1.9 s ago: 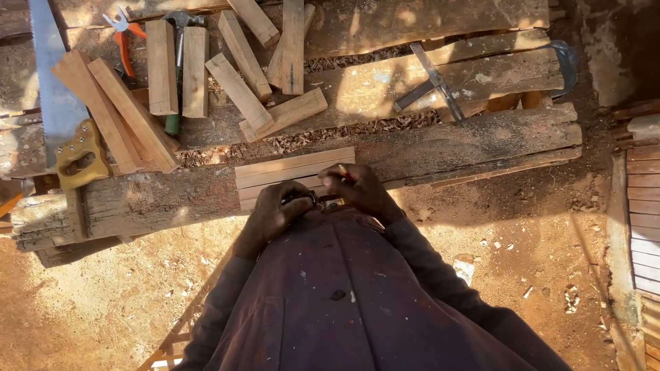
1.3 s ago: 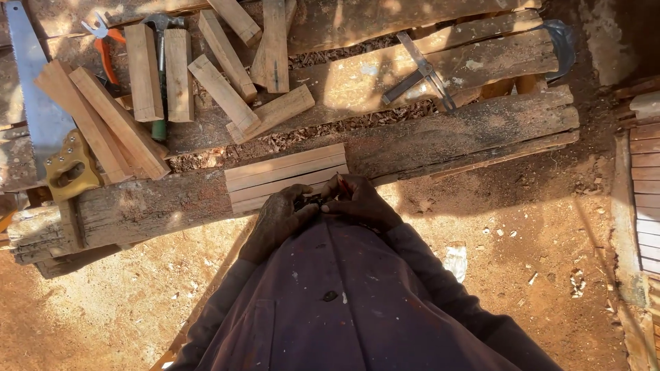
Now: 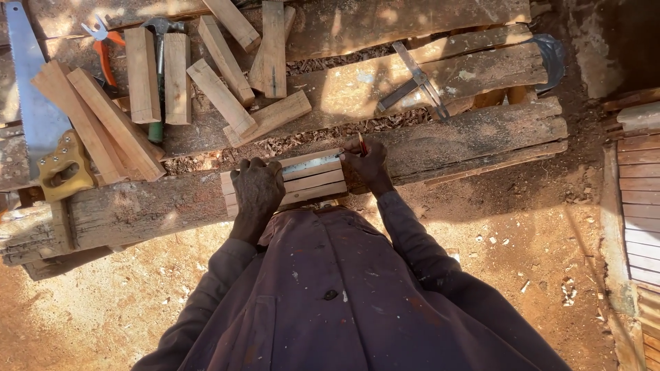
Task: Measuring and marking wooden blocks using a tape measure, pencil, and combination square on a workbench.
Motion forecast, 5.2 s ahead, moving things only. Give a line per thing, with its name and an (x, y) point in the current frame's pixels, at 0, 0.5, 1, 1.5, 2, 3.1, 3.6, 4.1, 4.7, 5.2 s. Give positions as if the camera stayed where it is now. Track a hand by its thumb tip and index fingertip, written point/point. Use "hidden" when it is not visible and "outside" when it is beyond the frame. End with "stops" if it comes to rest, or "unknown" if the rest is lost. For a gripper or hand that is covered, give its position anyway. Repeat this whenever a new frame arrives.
black tape measure: (272, 175) (277, 182) (276, 178) (260, 172) (271, 177) (271, 177) (268, 179) (270, 177) (274, 167) (282, 163)
red pencil: (362, 144) (364, 156) (361, 149) (369, 144) (348, 145) (349, 143) (345, 133) (359, 133) (358, 139) (355, 140)
left hand: (280, 172)/(278, 168) (286, 183)/(282, 181) (282, 176)/(280, 174) (268, 170)/(267, 168) (279, 175)/(280, 172) (280, 176)/(279, 174) (278, 177)/(278, 175) (279, 178)/(280, 177) (284, 168)/(283, 167) (289, 162)/(289, 161)
right hand: (340, 152)/(346, 144) (343, 166)/(346, 158) (341, 156)/(345, 151) (349, 151)/(351, 148) (342, 149)/(345, 151) (337, 144)/(349, 160) (331, 145)/(341, 150) (342, 135)/(351, 148) (342, 151)/(345, 151) (343, 149)/(346, 153)

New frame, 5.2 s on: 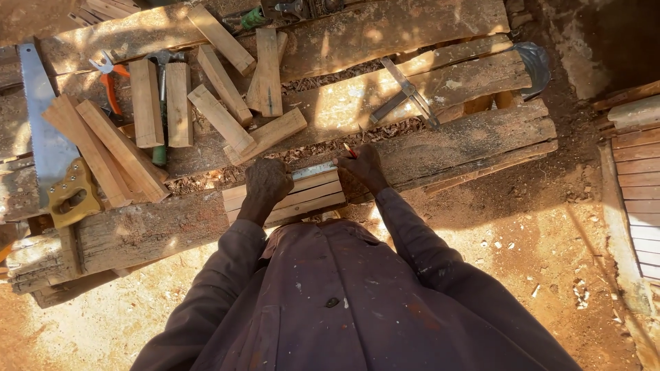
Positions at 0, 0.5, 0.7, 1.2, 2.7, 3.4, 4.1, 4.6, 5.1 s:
red pencil: (351, 151) (346, 153) (346, 158) hidden (346, 171) (347, 171) (347, 171) (365, 177) (359, 182)
right hand: (339, 161)/(342, 164) (335, 159)/(343, 165) (332, 158)/(347, 167) (343, 168)/(337, 157) (333, 170)/(330, 168) (333, 170)/(330, 167) (334, 169)/(331, 167) (347, 177)/(344, 173) (342, 173)/(335, 170)

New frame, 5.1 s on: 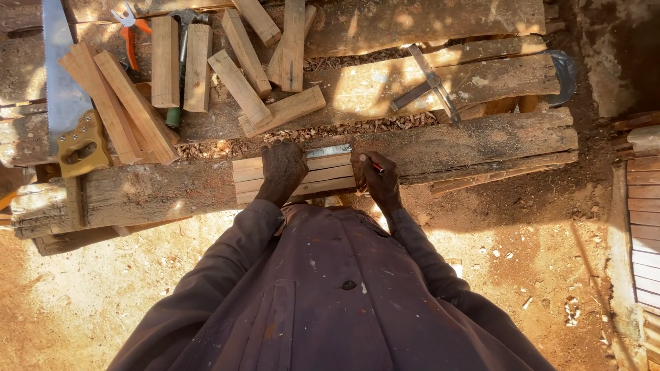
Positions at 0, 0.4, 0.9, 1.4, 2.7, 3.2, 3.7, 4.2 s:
black tape measure: (296, 155) (296, 154) (294, 156) (276, 159) (216, 164) stops
red pencil: (375, 166) (362, 164) (356, 169) hidden hidden hidden hidden (274, 155)
left hand: (300, 157)/(299, 159) (301, 158)/(300, 159) (301, 158)/(299, 157) (286, 158)/(284, 156) (222, 162)/(226, 168) stops
right hand: (359, 155)/(353, 151) (351, 156)/(344, 149) (346, 159)/(339, 154) (347, 160)/(340, 155) (328, 149)/(323, 145) (325, 152)/(323, 145) (318, 158)/(319, 144) (265, 149)/(262, 153)

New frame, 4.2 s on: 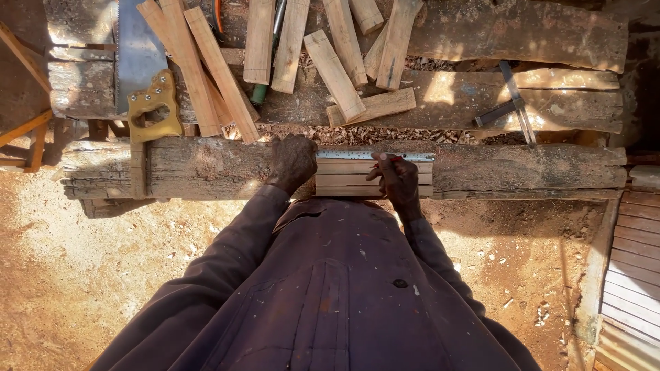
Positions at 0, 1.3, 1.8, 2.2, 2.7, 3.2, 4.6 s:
black tape measure: (306, 153) (307, 152) (306, 152) (307, 151) (306, 151) (312, 148) (215, 165)
red pencil: (388, 163) (351, 162) (352, 162) (353, 161) (353, 161) (404, 193) (424, 201)
left hand: (311, 156)/(313, 158) (316, 154)/(314, 157) (315, 153)/(313, 157) (315, 154)/(313, 157) (315, 153)/(313, 156) (322, 145)/(323, 139) (217, 151)/(215, 149)
right hand: (382, 155)/(372, 158) (337, 158)/(334, 156) (337, 160)/(334, 158) (337, 159)/(334, 158) (337, 158)/(334, 158) (381, 189)/(379, 186) (406, 189)/(403, 198)

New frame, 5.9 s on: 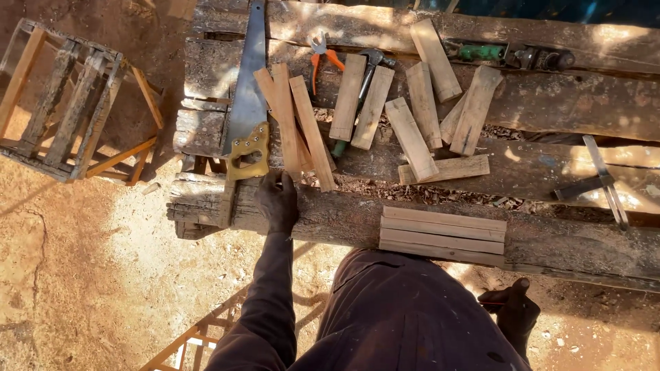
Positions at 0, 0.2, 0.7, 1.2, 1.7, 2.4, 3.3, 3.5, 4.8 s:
yellow try square with black handle: hidden hidden (281, 118) (290, 124) (256, 121) (506, 227) (588, 303) (572, 286) (539, 250)
long reddish wooden slat: (286, 118) (286, 118) (298, 115) (303, 124) stops
left hand: (284, 172)/(288, 182) (275, 160)/(279, 157) (319, 136)/(306, 152) (288, 114)/(281, 109) (274, 128)/(266, 115) (468, 248)/(462, 237) (540, 316)/(533, 314) (526, 311)/(515, 306) (438, 234)/(429, 251)
right hand: (527, 277)/(486, 300) (514, 271)/(482, 296) (505, 273)/(477, 302) (526, 277)/(494, 303) (538, 306)/(501, 321) (509, 275)/(499, 270) (559, 318)/(555, 313) (544, 303)/(551, 293) (524, 270)/(523, 258)

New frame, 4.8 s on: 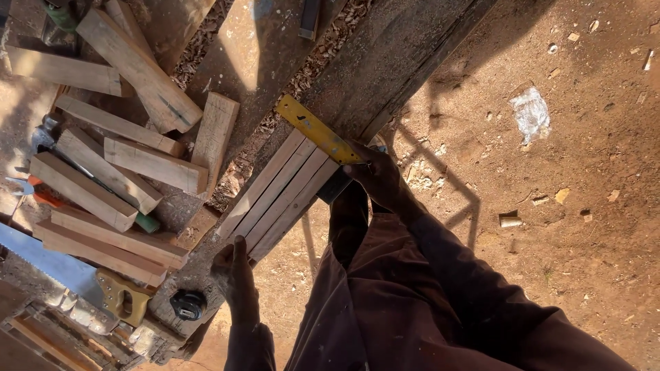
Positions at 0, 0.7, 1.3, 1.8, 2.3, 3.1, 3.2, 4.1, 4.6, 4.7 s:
yellow try square with black handle: (326, 141) (328, 140) (325, 138) (324, 140) (327, 141) (328, 147) (339, 145) (308, 175) (306, 169) (307, 168)
left hand: (241, 238)/(244, 265) (255, 231)/(228, 247) (306, 214)/(259, 177) (302, 211)/(260, 178) (305, 211)/(262, 177) (296, 221)/(261, 185) (294, 220)/(261, 186) (304, 226)/(260, 190) (309, 244)/(262, 188) (310, 250)/(265, 187)
right hand: (344, 165)/(347, 140) (343, 170)/(345, 137) (341, 171)/(342, 138) (342, 175)/(342, 142) (337, 174)/(338, 139) (343, 173)/(341, 146) (364, 170)/(359, 150) (325, 199)/(329, 188) (323, 194)/(329, 182) (322, 194)/(328, 183)

